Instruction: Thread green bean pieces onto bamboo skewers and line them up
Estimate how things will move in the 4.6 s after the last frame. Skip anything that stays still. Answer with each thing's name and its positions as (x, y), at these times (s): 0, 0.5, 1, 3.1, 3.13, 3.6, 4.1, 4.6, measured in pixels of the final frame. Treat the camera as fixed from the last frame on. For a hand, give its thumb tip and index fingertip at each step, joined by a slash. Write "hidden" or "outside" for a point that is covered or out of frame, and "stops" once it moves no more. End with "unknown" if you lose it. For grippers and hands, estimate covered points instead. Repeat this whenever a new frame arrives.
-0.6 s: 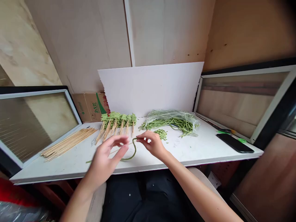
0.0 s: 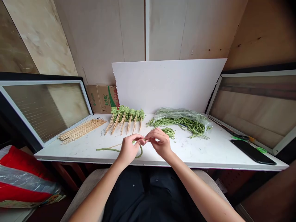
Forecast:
long green bean: (132, 154) (133, 160) (134, 160) (127, 163) stops
left hand: (144, 138)/(145, 140) (146, 138)/(146, 141) (145, 137)/(145, 140) (139, 136)/(138, 133) (138, 136)/(138, 133) (137, 136)/(137, 133) (136, 135)/(135, 131) (138, 136)/(133, 130)
right hand: (148, 136)/(145, 140) (145, 138)/(146, 140) (150, 134)/(151, 137) unknown

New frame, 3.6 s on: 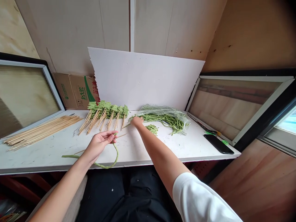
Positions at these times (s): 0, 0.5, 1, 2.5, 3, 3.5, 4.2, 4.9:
long green bean: (101, 166) (101, 164) (100, 166) (82, 159) (83, 157) (83, 161) (79, 158) (85, 158)
left hand: (116, 135)/(117, 132) (114, 134)/(115, 129) (116, 135)/(113, 128) (117, 140)/(118, 144) (116, 140)/(117, 143) (115, 140)/(118, 144) (115, 136)/(114, 140) (120, 140)/(121, 131)

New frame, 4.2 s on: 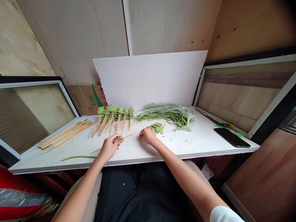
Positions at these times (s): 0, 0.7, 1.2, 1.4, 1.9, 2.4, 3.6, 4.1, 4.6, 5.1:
long green bean: (94, 157) (99, 157) (100, 154) (100, 150) (100, 147) (98, 152) (103, 152) (103, 151) (104, 148) (104, 148)
left hand: (122, 136)/(122, 140) (127, 139)/(128, 132) (127, 139)/(127, 139) (126, 138)/(127, 138) (125, 140)/(128, 141) (125, 138)/(127, 136) (128, 143)/(128, 141) (130, 141)/(130, 143) (128, 139)/(128, 143) (126, 137)/(129, 135)
right hand: (139, 139)/(140, 139) (126, 143)/(125, 140) (128, 137)/(127, 136) (126, 140)/(126, 138) (127, 137)/(128, 139) (136, 135)/(138, 136) (131, 135)/(129, 136) (129, 138)/(126, 141) (126, 139)/(128, 139) (134, 131)/(136, 131)

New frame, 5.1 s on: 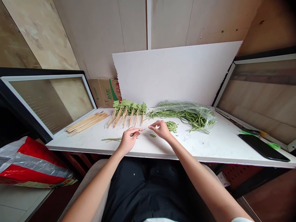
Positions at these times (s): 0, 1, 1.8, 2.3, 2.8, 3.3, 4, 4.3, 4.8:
long green bean: (120, 139) (121, 141) (120, 141) (121, 141) (121, 142) (130, 135) (128, 136) (125, 133) (124, 136)
left hand: (141, 131)/(143, 130) (143, 136)/(143, 129) (143, 134)/(143, 139) (143, 133)/(143, 136) (141, 131)/(142, 131) (139, 133)/(142, 135) (142, 131)/(144, 134) (136, 127)/(138, 127) (138, 129)/(139, 127)
right hand: (148, 127)/(149, 127) (143, 134)/(143, 134) (141, 133)/(142, 134) (141, 133)/(142, 134) (144, 129)/(141, 130) (141, 130)/(142, 132) (145, 126)/(146, 127) (165, 113)/(165, 115) (154, 131)/(157, 134)

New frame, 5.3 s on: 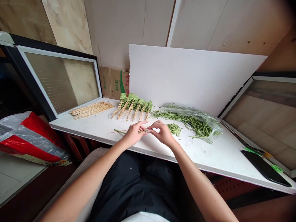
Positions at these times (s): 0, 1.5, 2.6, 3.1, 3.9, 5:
long green bean: (129, 132) (132, 130) (132, 132) (137, 130) (132, 132) (129, 131)
left hand: (147, 132)/(148, 123) (146, 131)/(145, 132) (146, 131)/(147, 130) (146, 131)/(148, 133) (145, 128)/(148, 131) (141, 126)/(145, 126)
right hand: (147, 131)/(147, 129) (156, 128)/(159, 131) (148, 130)/(148, 130) (148, 130)/(148, 131) (149, 128)/(147, 129) (158, 125)/(160, 134)

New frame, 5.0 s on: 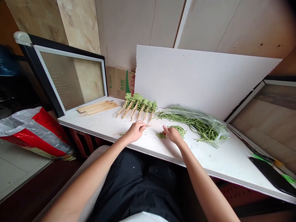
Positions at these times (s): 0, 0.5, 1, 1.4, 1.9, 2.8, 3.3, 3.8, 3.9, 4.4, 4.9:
long green bean: (133, 131) (135, 131) (140, 130) (141, 129) (143, 128) (141, 130) (145, 130) (147, 131) (147, 130) (143, 128) (145, 130)
left hand: (146, 127)/(149, 126) (148, 130)/(151, 124) (150, 131)/(151, 130) (150, 131)/(153, 133) (151, 128)/(153, 130) (150, 131)/(154, 128) (150, 131)/(151, 130) (149, 130)/(153, 134) (150, 130)/(153, 134) (151, 127)/(152, 127) (148, 131)/(152, 127)
right hand: (162, 126)/(163, 136) (159, 128)/(160, 129) (152, 129)/(152, 128) (154, 128)/(153, 131) (158, 124)/(158, 126) (158, 127)/(157, 130) (153, 131)/(153, 130) (153, 130)/(154, 131) (153, 129)/(154, 131) (162, 127)/(164, 129) unknown

